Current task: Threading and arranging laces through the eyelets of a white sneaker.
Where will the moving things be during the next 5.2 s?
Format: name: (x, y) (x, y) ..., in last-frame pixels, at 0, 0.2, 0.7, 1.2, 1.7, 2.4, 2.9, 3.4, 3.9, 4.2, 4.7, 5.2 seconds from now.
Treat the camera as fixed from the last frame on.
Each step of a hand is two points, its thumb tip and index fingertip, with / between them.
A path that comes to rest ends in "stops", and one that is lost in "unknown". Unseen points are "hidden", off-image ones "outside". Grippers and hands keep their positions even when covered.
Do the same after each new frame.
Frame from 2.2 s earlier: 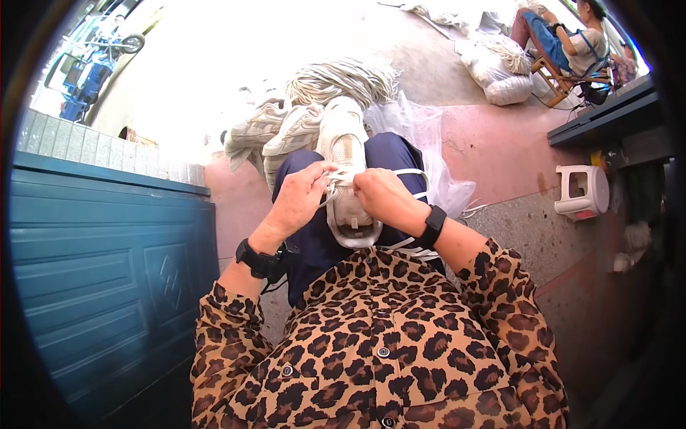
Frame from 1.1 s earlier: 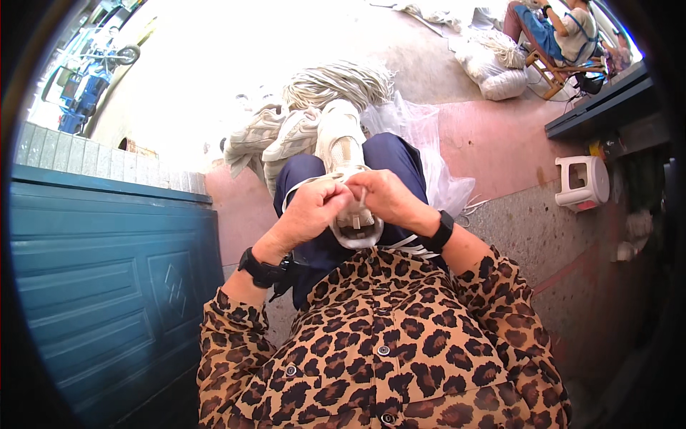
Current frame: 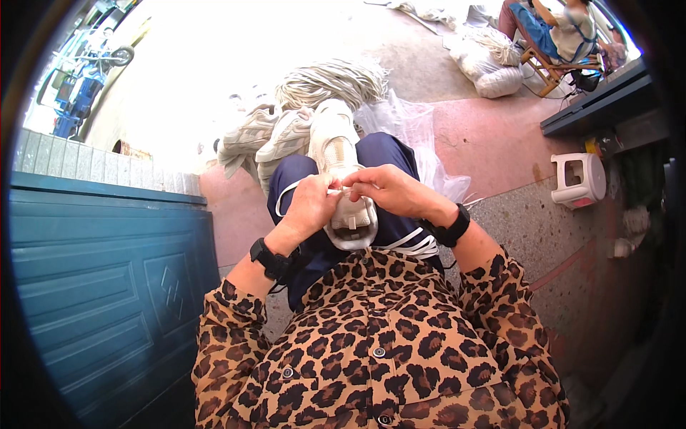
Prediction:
left hand: (340, 191)/(337, 184) (347, 193)/(344, 185) (345, 186)/(337, 189) (236, 162)/(240, 164) (213, 193)/(213, 199) (338, 189)/(333, 188) (329, 205)/(323, 206) (293, 187)/(296, 194) (135, 190)/(137, 189) (141, 180)/(137, 178) (318, 211)/(316, 208) (323, 200)/(319, 199)
right hand: (359, 187)/(346, 184) (339, 166)/(334, 161) (361, 196)/(363, 191) (454, 178)/(448, 170) (499, 174)/(502, 182) (379, 184)/(376, 184) (378, 201)/(393, 210) (419, 172)/(420, 167) (377, 203)/(377, 202) (377, 195)/(378, 196) stops

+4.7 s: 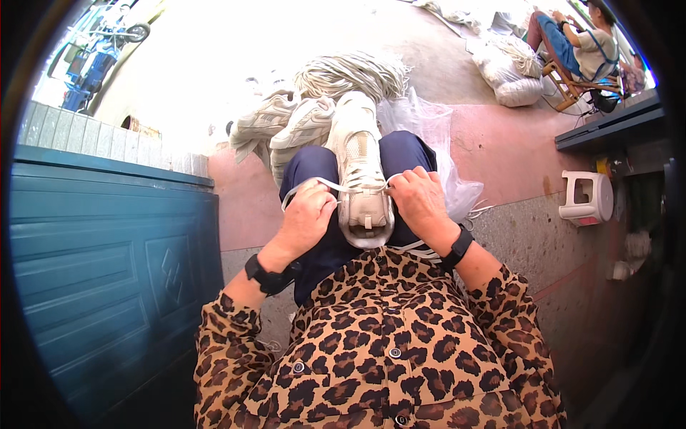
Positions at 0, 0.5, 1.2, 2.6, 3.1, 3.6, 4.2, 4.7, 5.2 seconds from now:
white shoelace: (362, 187) (363, 185) (365, 184) (402, 192) (358, 183) stops
left hand: (333, 206)/(331, 203) (339, 195)/(335, 194) (341, 200)/(339, 191) (365, 159)/(366, 129) (333, 184)/(332, 163) (330, 177)/(332, 167) (265, 128)/(280, 134) (296, 176)/(302, 182) (329, 204)/(327, 202)
right hand: (395, 190)/(396, 192) (394, 192)/(397, 193) (396, 195)/(393, 190) (652, 133)/(646, 146) (353, 204)/(357, 202) (390, 145)/(404, 172) (552, 50)/(549, 61) (401, 195)/(399, 199) (389, 200)/(387, 198)

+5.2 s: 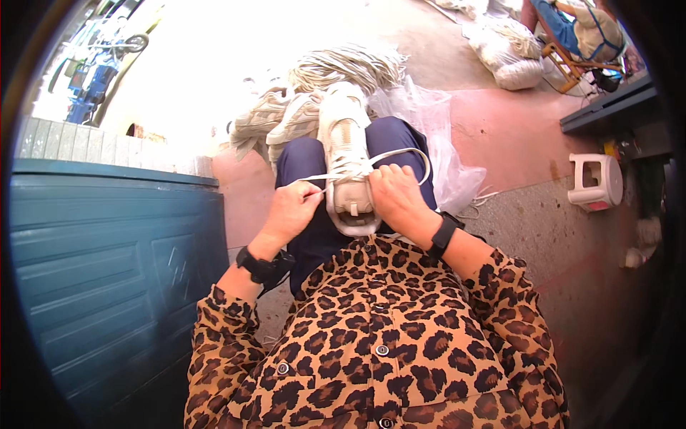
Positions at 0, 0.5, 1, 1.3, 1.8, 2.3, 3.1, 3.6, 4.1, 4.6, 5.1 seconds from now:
white sneaker: (348, 160) (347, 159) (346, 157) (349, 158) (348, 153) (344, 145) (345, 157) stops
left hand: (318, 194)/(317, 192) (324, 191)/(320, 193) (337, 200)/(322, 193) (328, 196)/(326, 193) (353, 174)/(350, 166) (393, 165)/(393, 148) (311, 178)/(317, 169) (322, 190)/(322, 188) (311, 181)/(311, 174) (296, 131)/(310, 139) (311, 186)/(315, 191)
right hand: (379, 187)/(377, 184) (378, 180)/(387, 181) (369, 196)/(381, 185) (383, 184)/(384, 180) (384, 193)/(379, 188) (366, 224)/(378, 226) (349, 201)/(353, 200) (341, 199)/(342, 192) (430, 125)/(446, 162) (462, 51)/(457, 66) (387, 199)/(387, 198)

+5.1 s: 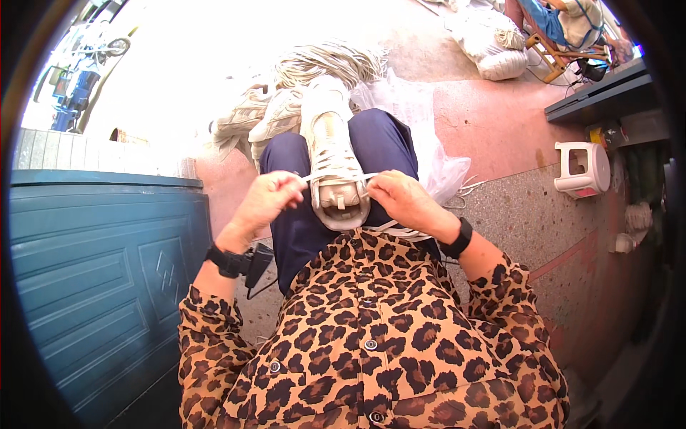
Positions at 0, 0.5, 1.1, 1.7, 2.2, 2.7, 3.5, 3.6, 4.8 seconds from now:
white sneaker: (334, 153) (333, 153) (334, 154) (334, 151) (336, 151) (323, 131) (311, 130) (313, 128) (324, 129)
white shoelace: (337, 174) (334, 170) (337, 169) (337, 167) (339, 171) (309, 124) hidden hidden (302, 126)
left hand: (297, 181)/(302, 186) (300, 192)/(302, 198) (317, 193)/(310, 190) (316, 196)/(320, 187) (305, 173)/(305, 170) (337, 192)/(335, 178) (323, 200)/(314, 170) (322, 198)/(313, 167) (337, 193)/(332, 168)
right hand: (375, 192)/(375, 191) (368, 181)/(369, 179) (366, 187)/(370, 178) (377, 184)/(366, 181) (380, 145)/(386, 127) (372, 158)/(377, 144) (356, 162)/(356, 157) (356, 164)/(357, 157) (435, 158)/(419, 150)

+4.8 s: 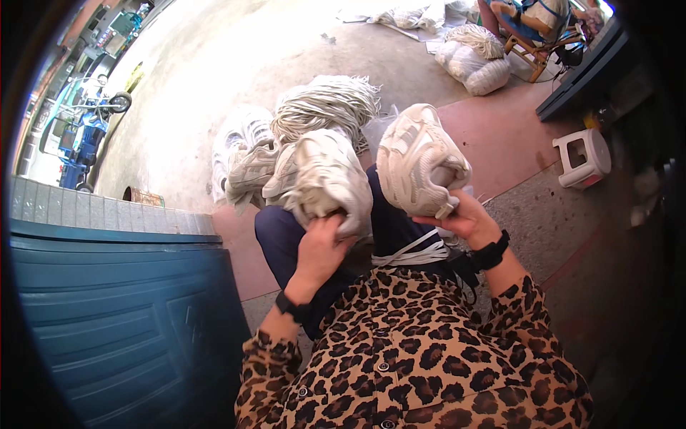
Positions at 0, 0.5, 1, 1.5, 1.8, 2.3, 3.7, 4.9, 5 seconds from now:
white sneaker: (420, 161) (376, 193) (335, 193) (335, 192) (334, 190) (340, 195) (340, 199) (345, 202) (345, 202)
white shoelace: hidden hidden hidden hidden hidden hidden (361, 227) (338, 192) (338, 192)
left hand: (351, 238)/(343, 217) (351, 241)/(353, 224) (329, 224)/(312, 210) (325, 221)/(315, 212) (316, 210)/(313, 209) (335, 237)/(327, 226) (347, 226)/(353, 240) (338, 205)/(329, 195) (336, 205)/(328, 196)
right hand: (435, 192)/(420, 186) (406, 238)/(395, 217) (350, 227)/(365, 198) (341, 200)/(342, 179) (343, 196)/(348, 174) (358, 231)/(352, 207) (373, 218)/(365, 207) (347, 192)/(352, 196) (347, 194)/(351, 199)

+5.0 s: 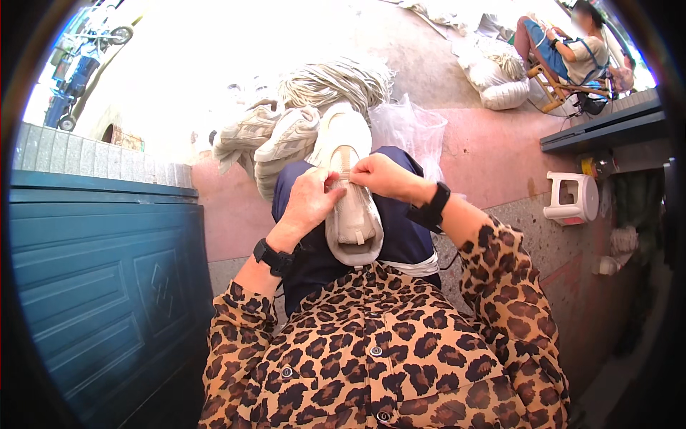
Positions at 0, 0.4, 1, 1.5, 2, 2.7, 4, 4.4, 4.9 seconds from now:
white shoelace: (344, 176) (343, 177) (333, 178) (350, 173) (392, 246) (366, 182) (353, 175) (354, 179) (356, 182)
left hand: (341, 190)/(332, 178) (336, 182)/(335, 176) (282, 168)/(276, 169) (107, 368)/(109, 371) (48, 292)/(41, 273) (333, 184)/(335, 184) (340, 172)/(343, 170) (355, 187)/(347, 177) (350, 194)/(344, 193)
right hand: (354, 180)/(356, 185) (352, 175)/(349, 171) (371, 185)/(370, 176) (542, 210)/(534, 205) (629, 247)/(632, 237) (385, 203)/(379, 202) (368, 181)/(371, 181) (367, 188)/(367, 185) (364, 196)/(362, 186)

